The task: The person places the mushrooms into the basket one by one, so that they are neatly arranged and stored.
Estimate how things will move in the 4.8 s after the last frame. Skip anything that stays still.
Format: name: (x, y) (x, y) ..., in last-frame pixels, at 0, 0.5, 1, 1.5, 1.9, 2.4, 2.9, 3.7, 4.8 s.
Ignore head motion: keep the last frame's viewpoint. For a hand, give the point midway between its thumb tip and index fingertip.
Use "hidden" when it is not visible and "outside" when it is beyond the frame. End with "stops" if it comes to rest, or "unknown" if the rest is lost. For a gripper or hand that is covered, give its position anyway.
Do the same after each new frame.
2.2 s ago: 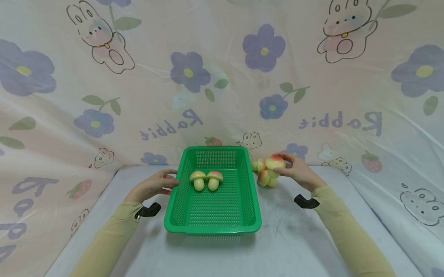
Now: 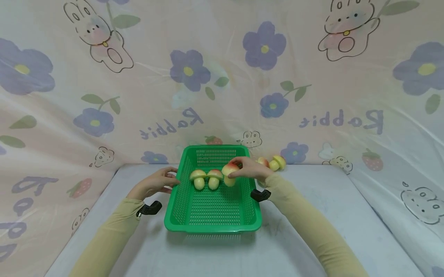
right hand: (230, 171) (228, 172) (228, 173) (228, 173) (229, 173) (230, 175) (230, 177) (231, 174) (247, 155)

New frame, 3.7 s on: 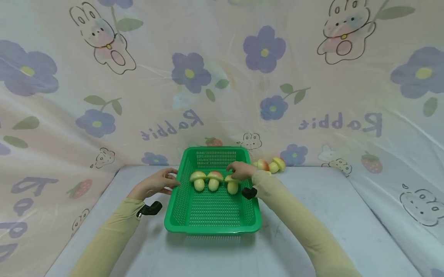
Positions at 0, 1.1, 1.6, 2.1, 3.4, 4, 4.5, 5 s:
right hand: (231, 175) (247, 156) (260, 156) (271, 160) (270, 175) (269, 177) stops

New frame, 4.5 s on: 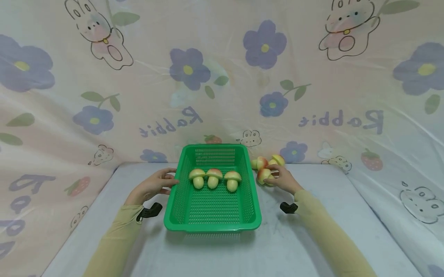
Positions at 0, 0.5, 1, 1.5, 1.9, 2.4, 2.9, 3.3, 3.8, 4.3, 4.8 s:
yellow toy mushroom with reddish cap: (265, 177) (265, 178) (266, 180) (266, 181) (268, 181) (272, 180) (274, 174) (273, 167) (262, 163) (246, 163) (227, 171)
right hand: (267, 175) (267, 176) (266, 178) (267, 179) (270, 178) (273, 178) (276, 172) (273, 166) (263, 162) (245, 162) (227, 169)

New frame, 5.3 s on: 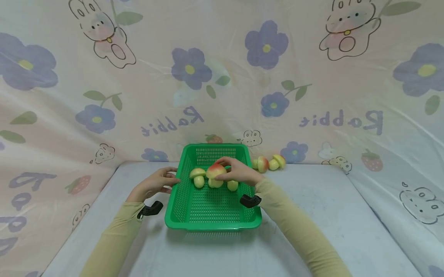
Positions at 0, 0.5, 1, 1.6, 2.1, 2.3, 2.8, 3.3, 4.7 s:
yellow toy mushroom with reddish cap: (216, 175) (207, 181) (201, 186) (197, 195) (196, 199) stops
right hand: (216, 172) (207, 180) (200, 185) (196, 195) (197, 197) (197, 198) (199, 193) (203, 187) (251, 156)

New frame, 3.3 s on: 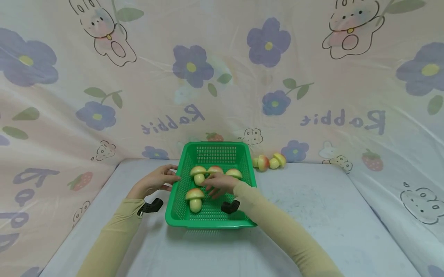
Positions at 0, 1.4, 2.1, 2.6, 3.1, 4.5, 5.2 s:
right hand: (203, 185) (252, 155) (277, 165) (289, 168) (294, 162) (285, 154) (285, 159)

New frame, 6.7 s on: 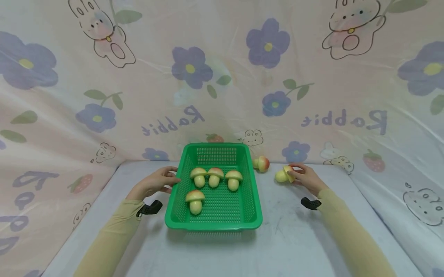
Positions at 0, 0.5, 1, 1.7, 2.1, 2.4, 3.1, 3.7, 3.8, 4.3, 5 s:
yellow toy mushroom with reddish cap: (286, 175) (291, 174) (278, 174) (247, 176) (233, 186) (226, 191) (220, 196) (218, 200) stops
right hand: (291, 169) (295, 168) (283, 168) (249, 172) (232, 181) (226, 187) (218, 192) (215, 195) (215, 195) (214, 192) (216, 188)

